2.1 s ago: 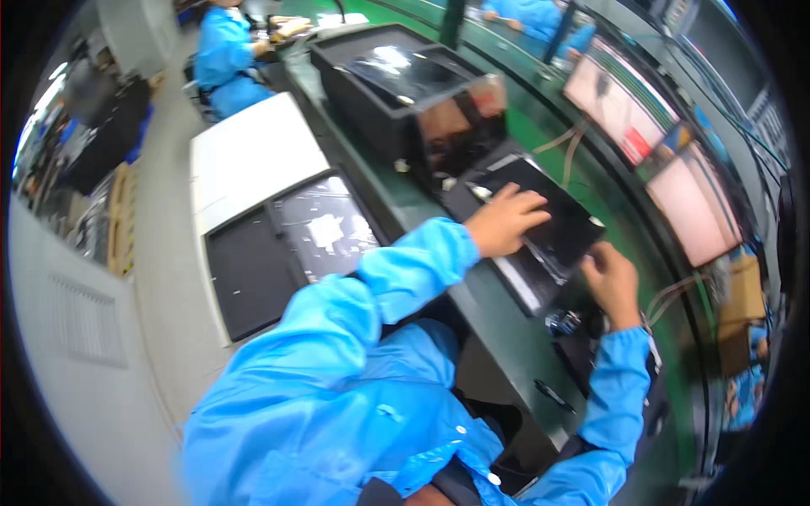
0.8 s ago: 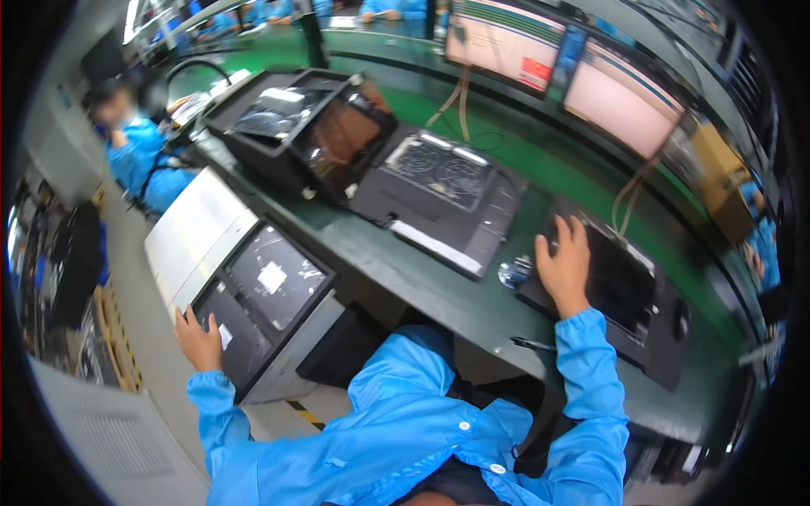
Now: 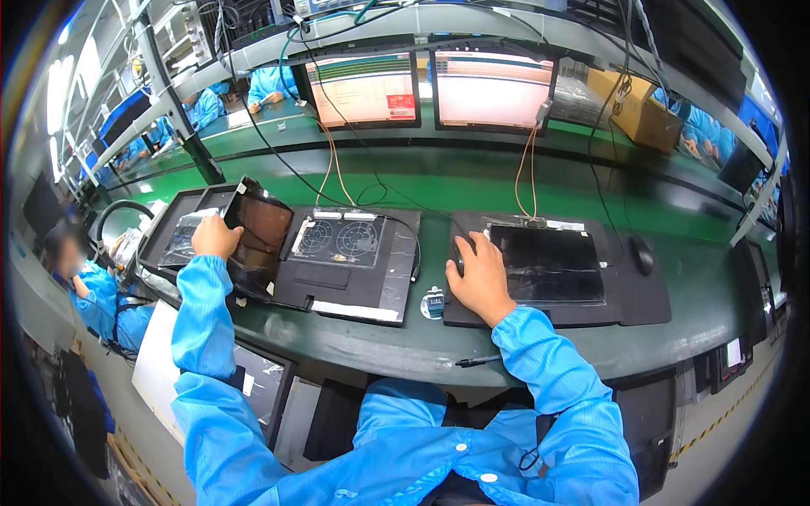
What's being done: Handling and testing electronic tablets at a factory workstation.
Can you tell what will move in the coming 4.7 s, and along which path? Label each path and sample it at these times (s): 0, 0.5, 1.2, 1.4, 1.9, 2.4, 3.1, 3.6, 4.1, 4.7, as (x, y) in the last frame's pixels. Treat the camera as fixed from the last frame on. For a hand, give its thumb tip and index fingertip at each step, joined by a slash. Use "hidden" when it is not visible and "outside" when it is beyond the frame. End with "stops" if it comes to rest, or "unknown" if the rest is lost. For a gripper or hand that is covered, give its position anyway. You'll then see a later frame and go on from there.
black glossy tablet: (257, 240) (248, 257) (247, 318) (279, 327) (290, 320) (298, 323) (312, 313) (343, 250) stops
black pen: (478, 361) (478, 361) (478, 361) (478, 361) (478, 361) (478, 361) (478, 361) (478, 361) (489, 365) (500, 370)
black USB cable: (416, 263) (416, 263) (415, 269) (423, 266) (355, 315) (356, 317) (374, 310) hidden hidden hidden
left hand: (239, 230)/(218, 226) (253, 231)/(238, 224) (231, 350)/(231, 328) (260, 356)/(264, 336) (281, 343)/(286, 328) (288, 344)/(294, 327) (303, 331)/(311, 315) (341, 259)/(358, 254) (260, 365)/(258, 355) (226, 449)/(209, 446)
right hand: (453, 266)/(463, 240) (453, 265)/(464, 237) (426, 273)/(418, 261) (432, 281)/(426, 270) (366, 330)/(363, 315) (365, 333)/(364, 320) (378, 325)/(380, 317) (388, 291)/(399, 246) (433, 325)/(439, 304) (516, 369)/(511, 352)

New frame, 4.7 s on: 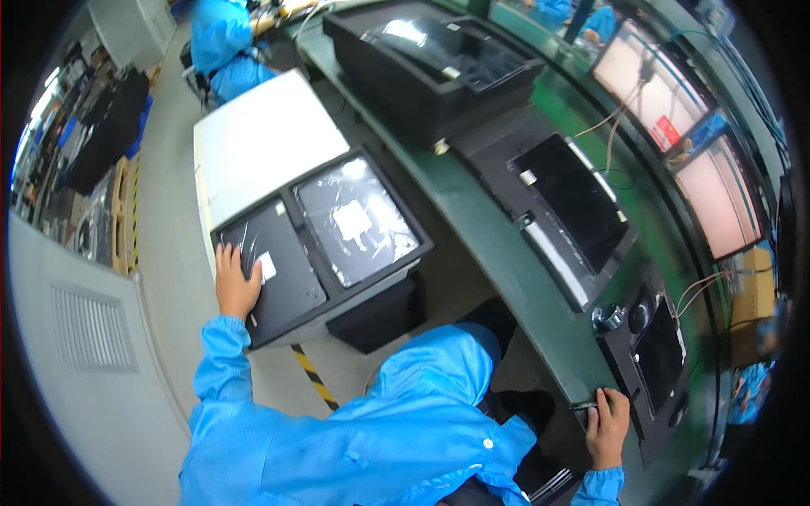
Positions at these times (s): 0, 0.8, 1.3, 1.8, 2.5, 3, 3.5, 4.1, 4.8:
black foam tray with two tablets: (316, 244) (316, 244) (316, 244) (316, 244) (316, 244) (319, 242) (291, 188) (280, 127) (280, 127)
empty black foam tray: (380, 316) (380, 316) (380, 316) (380, 316) (380, 316) (380, 316) (380, 316) (388, 309) (301, 282)
black pen: (586, 405) (379, 243) (371, 257) (290, 292) (616, 345) (606, 340) (612, 352) (604, 353) (607, 356)
left hand: (256, 267)/(237, 250) (261, 264)/(239, 249) (259, 265)/(240, 249) (252, 265)/(242, 253) (238, 257)/(227, 245) (303, 304)/(290, 263) (301, 244)/(288, 210) (393, 320)/(382, 289) (205, 280)/(202, 268)
right hand: (592, 413)/(601, 398) (361, 238)/(361, 236) (343, 255)/(342, 251) (273, 293)/(271, 285) (607, 325)/(633, 312) (599, 328)/(623, 312) (612, 332)/(637, 313) (604, 334)/(628, 315) (608, 337)/(632, 318)

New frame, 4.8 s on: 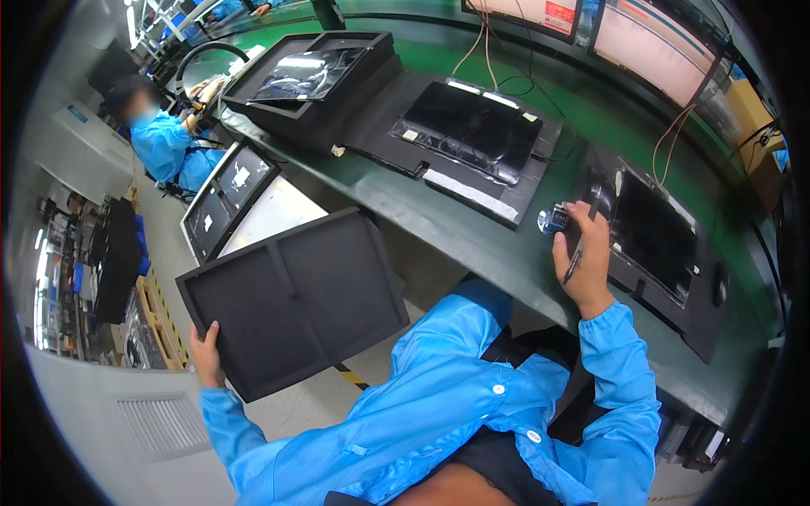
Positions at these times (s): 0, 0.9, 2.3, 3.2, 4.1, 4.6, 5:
empty black foam tray: (294, 304) (290, 275) hidden hidden hidden hidden (291, 270)
left hand: (217, 326)/(215, 320) (341, 301)/(314, 264) (480, 198)/(479, 169) (497, 221)/(503, 174) unknown
right hand: (566, 239)/(575, 208) (560, 244)/(574, 217) (513, 251)/(517, 246) (503, 229)/(510, 227) (502, 222)/(507, 226) (502, 223)/(507, 226) (523, 255)/(530, 255)

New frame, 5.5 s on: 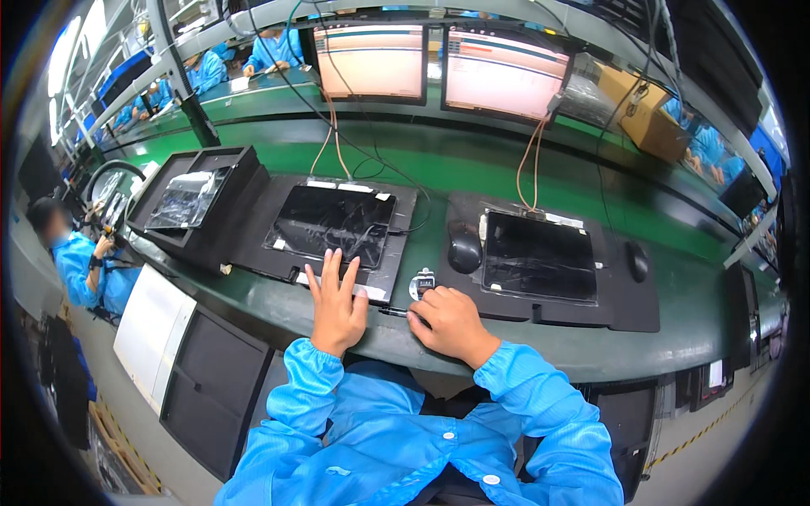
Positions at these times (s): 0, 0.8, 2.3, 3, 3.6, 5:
left hand: (367, 295)/(356, 263) (376, 308)/(366, 274) (395, 358)/(362, 342) (372, 386)/(340, 366) (529, 390)/(527, 357) (544, 291)/(551, 303)
right hand: (414, 321)/(419, 317) (413, 317)/(420, 316) (399, 312)/(409, 313) (406, 318)/(416, 317) (417, 320)/(423, 317) (598, 277)/(595, 262)

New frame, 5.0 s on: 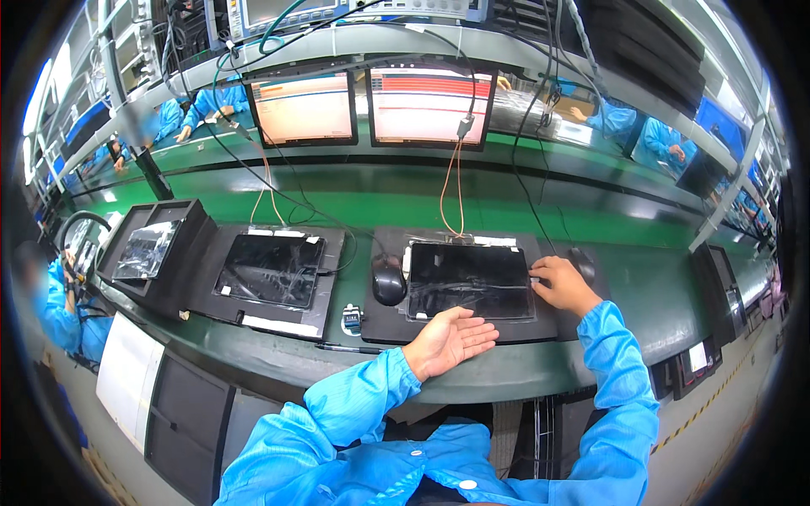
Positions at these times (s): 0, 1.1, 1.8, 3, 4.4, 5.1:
black glossy tablet: (470, 281) (191, 264) (191, 248) stops
black glossy tablet: hidden hidden hidden hidden (587, 490) (629, 384)
black USB cable with white tip: (537, 277) hidden (542, 343) stops
left hand: (473, 314)/(487, 324) (169, 262)/(163, 248) (174, 253)/(165, 218) (419, 394)/(427, 381) (403, 377)/(411, 367) (410, 333)/(468, 371)
right hand: (538, 291)/(533, 276) (514, 342)/(516, 320) (579, 297)/(597, 275) (566, 265)/(579, 247) (600, 459)/(621, 466) (646, 426)/(650, 404)

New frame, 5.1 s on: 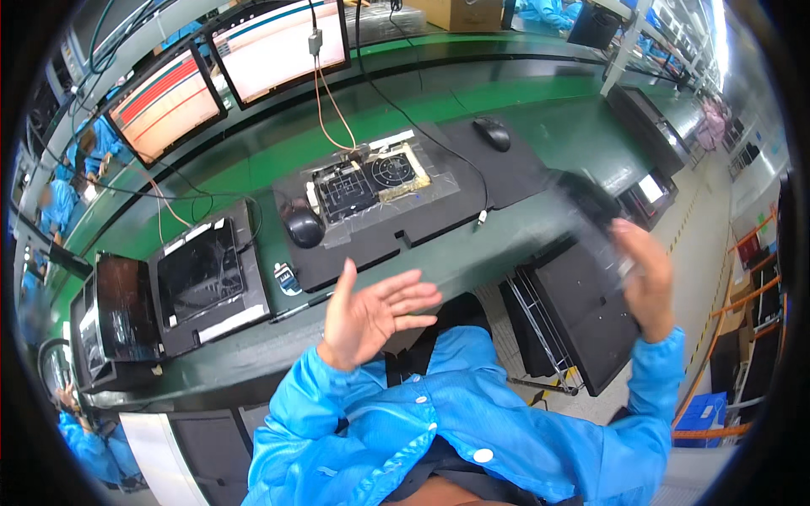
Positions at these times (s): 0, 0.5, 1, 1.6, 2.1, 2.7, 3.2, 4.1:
black glossy tablet: (592, 228) (324, 338) (382, 357) (391, 365) (382, 318) (384, 185) (383, 187) (373, 190)
black USB cable with white tip: (482, 216) (491, 210) (434, 252) (372, 288) (405, 230) (446, 156) (446, 156) hidden
left hand: (342, 263)/(420, 274) (306, 362)/(309, 337) (347, 377)/(362, 357) (355, 381)/(374, 363) (358, 344)/(366, 319) (366, 252)/(322, 192) (362, 245)/(327, 202) (372, 241)/(332, 205)
right hand: (631, 261)/(624, 238) (488, 217)/(497, 220) (435, 248)/(425, 246) (373, 302)/(377, 298) (420, 258)/(415, 263) (441, 156)/(430, 167) (441, 213)/(442, 176) (395, 144)/(398, 143)

